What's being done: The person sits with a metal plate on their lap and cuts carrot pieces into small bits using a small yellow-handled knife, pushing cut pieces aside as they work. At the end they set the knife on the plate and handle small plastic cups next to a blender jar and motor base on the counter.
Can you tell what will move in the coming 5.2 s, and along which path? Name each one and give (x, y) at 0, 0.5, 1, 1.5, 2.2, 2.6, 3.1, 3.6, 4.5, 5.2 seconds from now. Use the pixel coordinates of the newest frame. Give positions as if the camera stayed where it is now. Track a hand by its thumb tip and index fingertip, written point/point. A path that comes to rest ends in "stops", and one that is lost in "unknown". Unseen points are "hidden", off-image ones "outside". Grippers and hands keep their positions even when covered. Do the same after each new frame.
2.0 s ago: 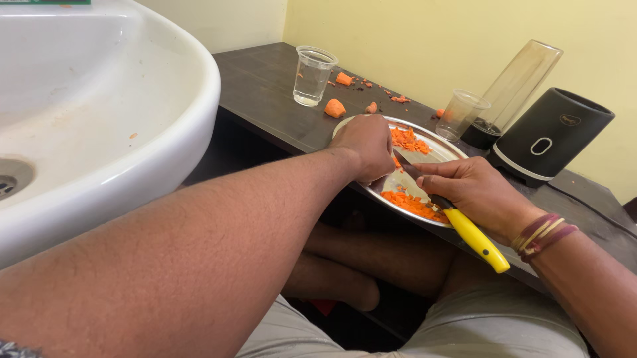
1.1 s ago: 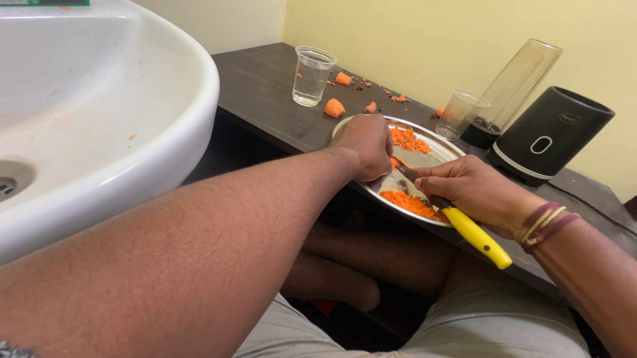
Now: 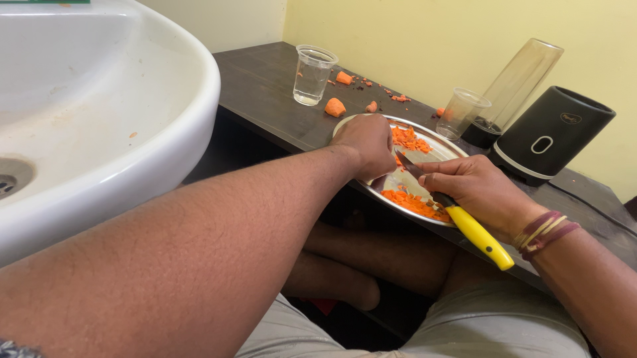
left hand: (376, 170)/(379, 172) (381, 166)/(392, 161) (380, 168)/(390, 162) (381, 167)/(394, 160) (384, 170)/(386, 160) (384, 171)/(384, 165) stops
right hand: (422, 179)/(410, 176) (421, 182)/(406, 177) (420, 188)/(412, 196) (426, 186)/(413, 181) (423, 181)/(412, 192) (421, 185)/(409, 190) (424, 190)/(412, 187) (426, 190)/(415, 188) (423, 182)/(413, 192) (424, 188)/(412, 185)

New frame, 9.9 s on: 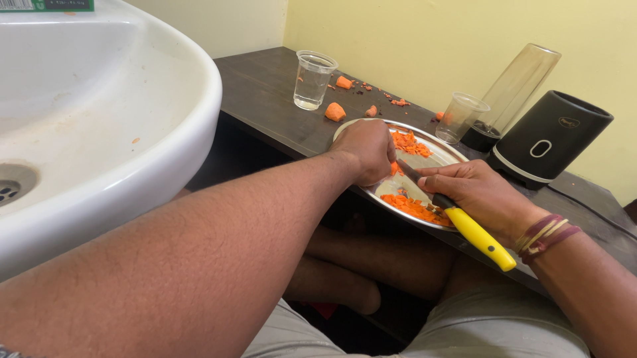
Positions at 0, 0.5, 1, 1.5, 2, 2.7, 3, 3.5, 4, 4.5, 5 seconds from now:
left hand: (385, 174)/(391, 165) (384, 173)/(390, 165) (381, 174)/(387, 175) (378, 168)/(382, 166) (388, 175)/(387, 167) (381, 169)/(391, 167) (381, 173)/(390, 166) (383, 176)/(390, 169) (381, 177)/(382, 186) (381, 168)/(383, 170) (376, 160)/(378, 157)
right hand: (424, 183)/(412, 179) (421, 188)/(406, 194) (420, 195)/(408, 194) (423, 187)/(409, 186) (423, 186)/(409, 182) (420, 191)/(407, 188) (422, 187)/(408, 179) (423, 185)/(412, 196) (418, 191)/(406, 189) (420, 192)/(408, 193) (424, 178)/(406, 171)

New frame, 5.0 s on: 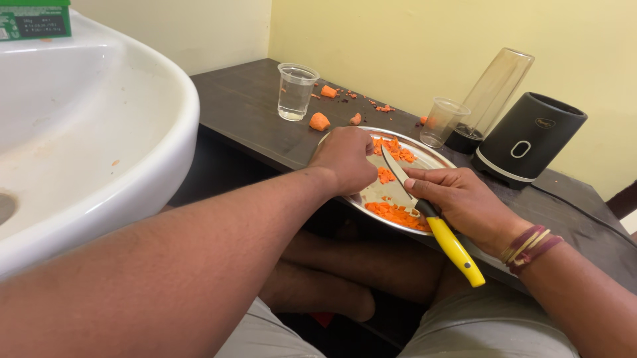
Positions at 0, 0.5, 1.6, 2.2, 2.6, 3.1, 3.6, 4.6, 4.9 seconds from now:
yellow-handled knife: (430, 214) (443, 214) (442, 181) (446, 177) (428, 183) (416, 190) (422, 184) (426, 193) (432, 197)
small heap of chopped carrot: (385, 175) (385, 175) (385, 175) (385, 175) (381, 175) (370, 195) (370, 198) hidden hidden
left hand: (361, 167)/(363, 163) (401, 168)/(385, 108) (383, 178)/(380, 175) (364, 180)/(363, 171) (348, 157)/(356, 154) (346, 160)/(356, 159) (358, 162)/(362, 159) (363, 177)/(371, 174) (362, 181)/(372, 176)
right hand: (408, 182)/(391, 176) (404, 181)/(390, 184) (428, 179)/(429, 173) (447, 180)/(435, 172) (425, 185)/(408, 176) (419, 197)/(393, 183) (417, 186)/(402, 180) (414, 170)/(408, 166) (418, 168)/(411, 168)

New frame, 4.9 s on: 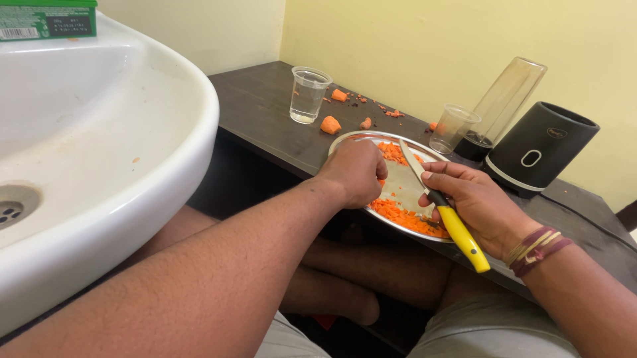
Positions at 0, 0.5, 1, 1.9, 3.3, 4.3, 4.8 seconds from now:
yellow-handled knife: (441, 204) (438, 206) (443, 213) (440, 222) stops
right hand: (428, 175)/(420, 174) (420, 177)/(411, 185) (421, 184)/(413, 198) (411, 195)/(404, 202) (414, 200)/(407, 210) (414, 200)/(408, 209) (416, 198)/(408, 200)

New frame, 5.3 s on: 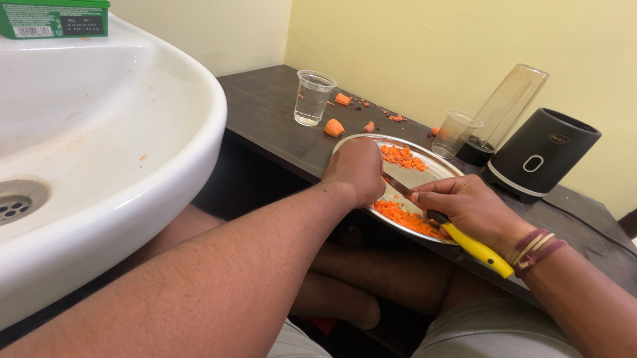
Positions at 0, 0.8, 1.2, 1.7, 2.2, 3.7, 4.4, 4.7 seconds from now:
left hand: (369, 181)/(377, 178) (372, 183)/(377, 178) (375, 188)/(383, 179) (371, 181)/(375, 182) (380, 188)/(377, 181) stops
right hand: (415, 196)/(406, 200) (416, 201)/(409, 207) (420, 196)/(413, 201) (419, 199)/(410, 199) (418, 198)/(409, 203) (416, 193)/(408, 201) (409, 201)/(409, 212) (409, 207)/(408, 213)

